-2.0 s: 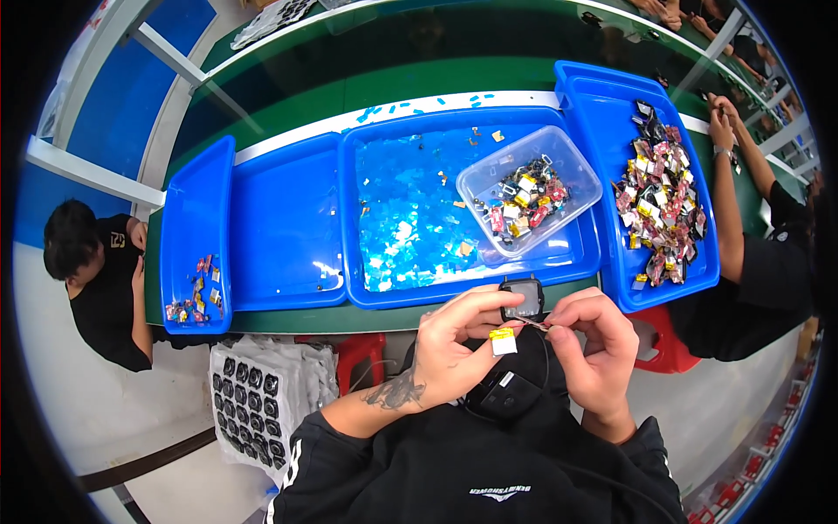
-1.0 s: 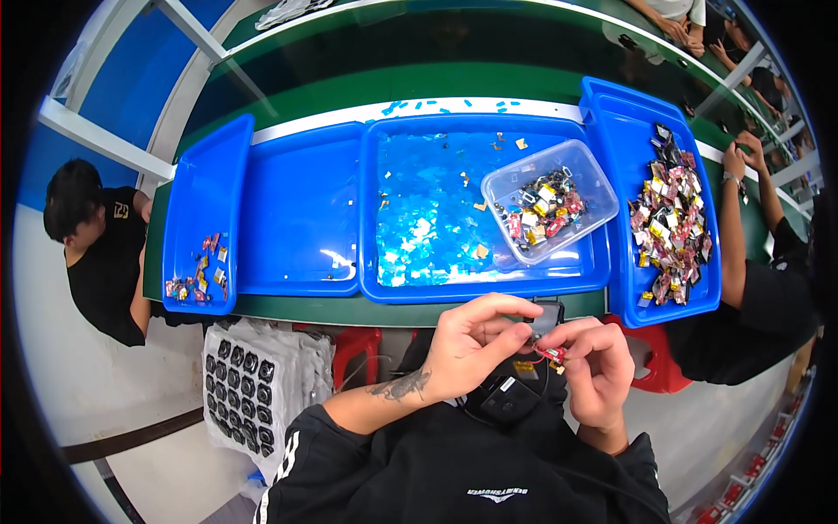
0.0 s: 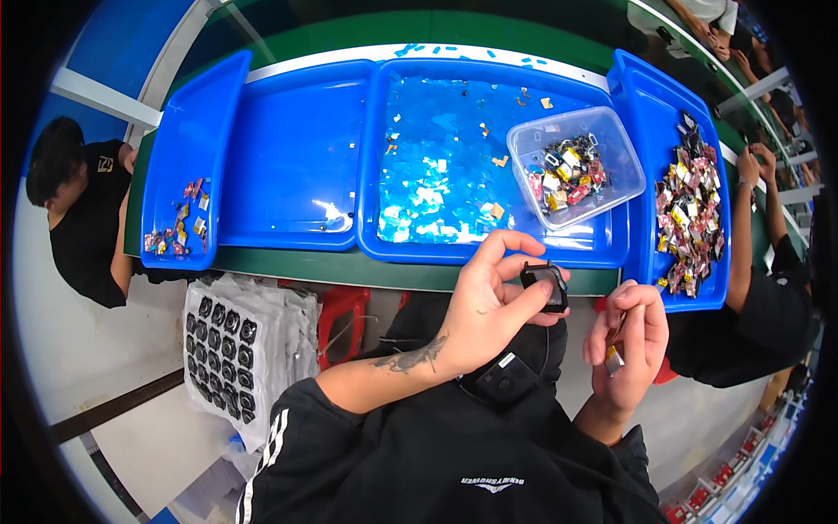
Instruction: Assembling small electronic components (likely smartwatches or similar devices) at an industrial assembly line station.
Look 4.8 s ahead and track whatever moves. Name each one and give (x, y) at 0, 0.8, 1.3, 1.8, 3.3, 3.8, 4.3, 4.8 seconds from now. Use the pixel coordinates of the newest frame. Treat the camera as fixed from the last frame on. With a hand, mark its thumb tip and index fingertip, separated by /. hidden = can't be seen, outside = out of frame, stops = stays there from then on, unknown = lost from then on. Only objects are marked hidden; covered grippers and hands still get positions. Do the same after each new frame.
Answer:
black smartwatch case: (546, 288) (556, 307) (559, 317) (558, 319) (550, 332) (544, 331) (545, 323) (532, 309)
red circuit board with wired battery: (615, 343) hidden hidden hidden hidden hidden (617, 317) (581, 344)
left hand: (548, 284)/(542, 246) (547, 340)/(565, 270) (546, 355)/(567, 283) (543, 353)/(566, 289) (542, 369)/(563, 311) (537, 366)/(554, 312) (537, 334)/(556, 293) (546, 346)/(558, 312)
right hand: (635, 305)/(618, 305) (577, 316)/(582, 301) (575, 324)/(581, 311) (573, 329)/(580, 318) (564, 340)/(572, 331) (559, 333)/(567, 322) (621, 317)/(597, 293) (597, 328)/(612, 288)

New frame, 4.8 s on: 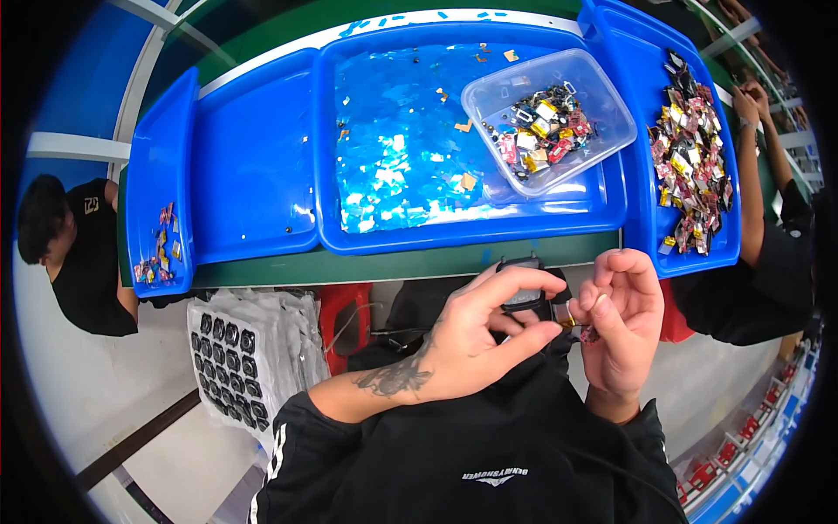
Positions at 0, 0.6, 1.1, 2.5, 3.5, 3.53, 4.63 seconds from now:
black smartwatch case: (521, 287) (482, 284) (470, 279) (513, 279) (514, 228) (514, 228) (525, 236)
red circuit board with wired battery: (580, 324) (538, 291) (531, 287) (545, 320) (542, 267) (542, 268) (548, 296)
left hand: (541, 328)/(551, 286) (506, 307)/(519, 301) (496, 307)/(510, 295) (531, 336)/(529, 322) (523, 287)/(527, 270) (521, 291)/(527, 271) (534, 309)/(536, 289)
right hand: (597, 303)/(611, 254) (569, 316)/(569, 269) (546, 317)/(544, 293) (546, 324)/(552, 309) (540, 270)/(548, 252) (541, 269)/(549, 250) (551, 243)/(557, 223)

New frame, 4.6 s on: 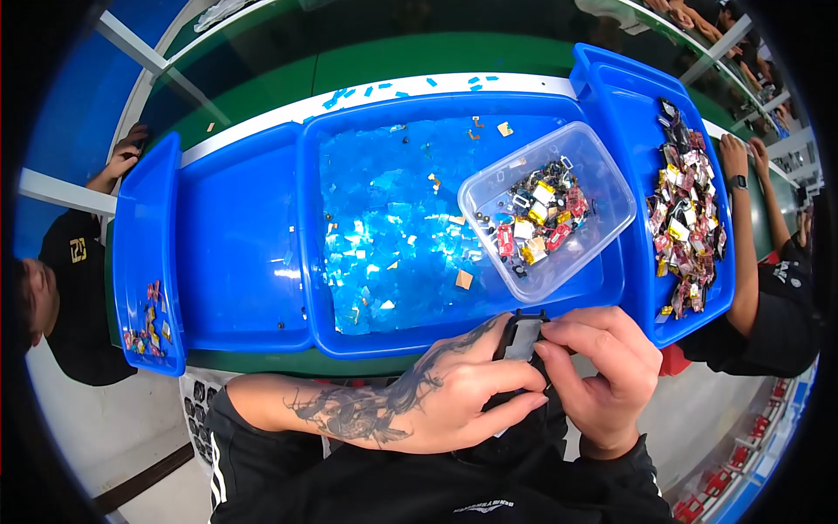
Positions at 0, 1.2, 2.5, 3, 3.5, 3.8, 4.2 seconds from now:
black smartwatch case: (522, 338) (527, 356) (527, 363) stops
red circuit board with wired battery: (546, 392) hidden (539, 418) (544, 425) (541, 420) stops
left hand: (532, 404)/(534, 387) (517, 416)/(522, 399) (519, 430)/(526, 417) (525, 436)/(523, 422) (519, 432)/(521, 419) (522, 430)/(524, 417) (517, 426)/(523, 414)
right hand: (548, 341)/(555, 328) (546, 359)/(549, 347) (543, 369)/(555, 357) (542, 368)/(548, 356) (545, 368)/(546, 356) (543, 360)/(543, 351) (542, 361)/(547, 360)

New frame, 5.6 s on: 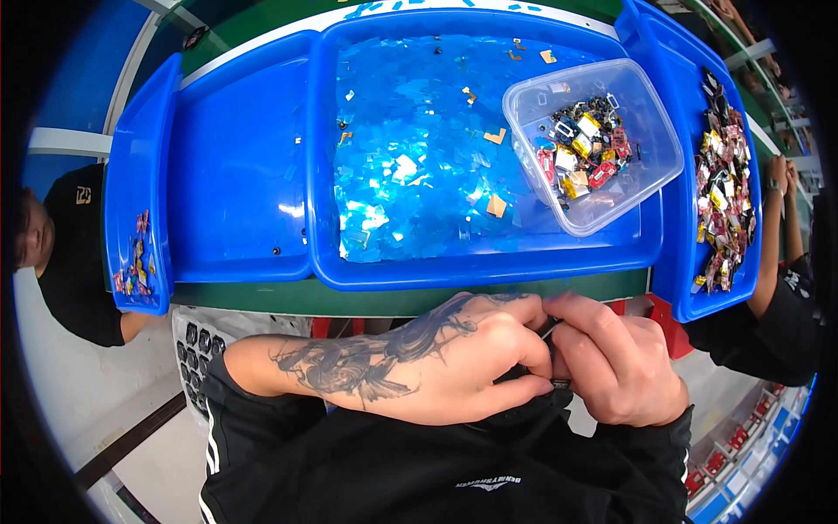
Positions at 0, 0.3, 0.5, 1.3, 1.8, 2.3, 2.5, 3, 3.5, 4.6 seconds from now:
black smartwatch case: (550, 333) (556, 333) (561, 332) (572, 347) (561, 327) (561, 345) (564, 352) (562, 356) (553, 316) hidden
red circuit board with wired battery: (558, 383) (560, 386) (563, 387) (569, 394) (574, 393) (564, 398) (567, 403) (565, 377) (490, 384) (423, 324)
left hand: (535, 391)/(539, 377) (535, 393)/(539, 380) (536, 394)/(540, 382) (541, 406)/(546, 394) (545, 402)/(549, 390) (540, 401)/(544, 392) (540, 408)/(542, 401) (535, 389)/(548, 379) (484, 391)/(489, 387) (392, 329)/(397, 337)
right hand: (568, 347)/(569, 326) (559, 346)/(570, 329) (564, 336)/(574, 332) (573, 355)/(587, 339) (577, 357)/(578, 336) (572, 355)/(579, 347) (569, 369)/(584, 366) (632, 342)/(636, 341) (603, 324)/(622, 317) (483, 330)/(478, 297)

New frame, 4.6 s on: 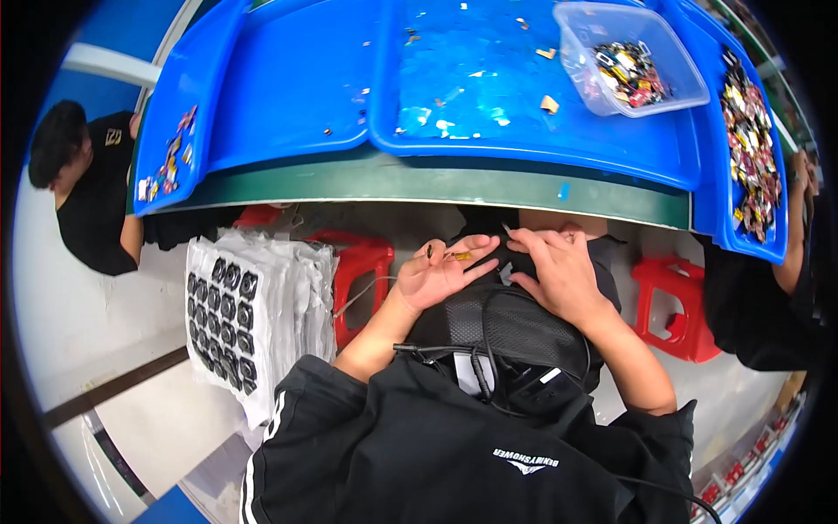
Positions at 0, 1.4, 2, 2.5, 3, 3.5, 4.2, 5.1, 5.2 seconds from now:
black smartwatch case: hidden (596, 237) (612, 230) (615, 240) (620, 235) (613, 244) (610, 246) (602, 249) (600, 248)
red circuit board with wired battery: (460, 257) (526, 232) (556, 233) (560, 233) (564, 228) (575, 229) (574, 228) (587, 240) (587, 242)
left hand: (425, 259)/(430, 269) (568, 233)/(556, 203) (592, 241)/(581, 207) (599, 241)/(589, 210) (602, 237)/(594, 209) (608, 259)/(606, 214) (605, 264)/(604, 213) stops
right hand: (519, 277)/(518, 233) (632, 260)/(643, 255) (605, 268)/(618, 261) (614, 270)/(627, 262) (612, 283)/(631, 259) (609, 280)/(631, 263) (606, 281)/(638, 236) (604, 282)/(626, 240) (604, 281)/(626, 240)

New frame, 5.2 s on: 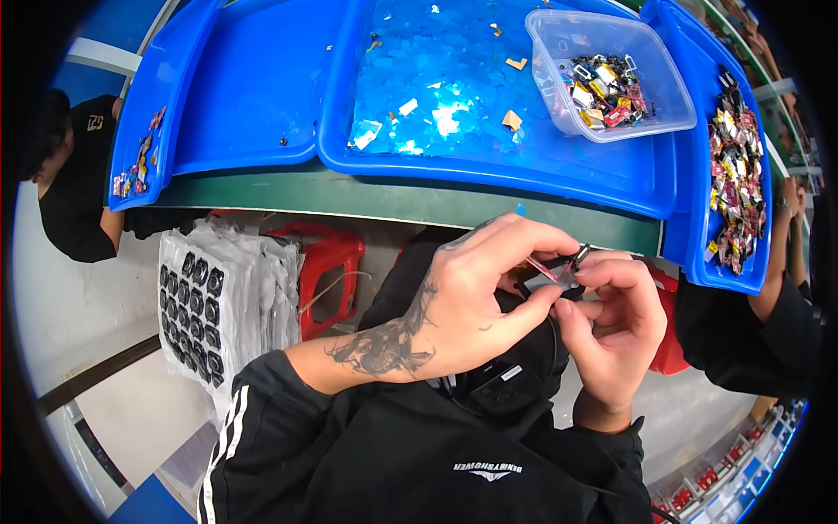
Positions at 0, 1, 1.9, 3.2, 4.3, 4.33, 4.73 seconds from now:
black smartwatch case: (550, 280) (625, 207) (578, 219) (590, 267) (581, 261) stops
red circuit board with wired battery: (541, 269) (493, 288) (489, 281) (596, 302) (561, 307) stops
left hand: (553, 297)/(564, 241) (522, 295)/(523, 234) (514, 287)/(523, 238) (533, 281)/(575, 263) (552, 280)/(566, 237) (555, 282)/(567, 241) (551, 285)/(563, 245)
right hand: (557, 307)/(583, 269) (620, 237)/(645, 218) (576, 250)/(601, 221) (611, 290)/(616, 275) (576, 288)/(589, 275) (578, 287)/(591, 276) (576, 281)/(586, 274)

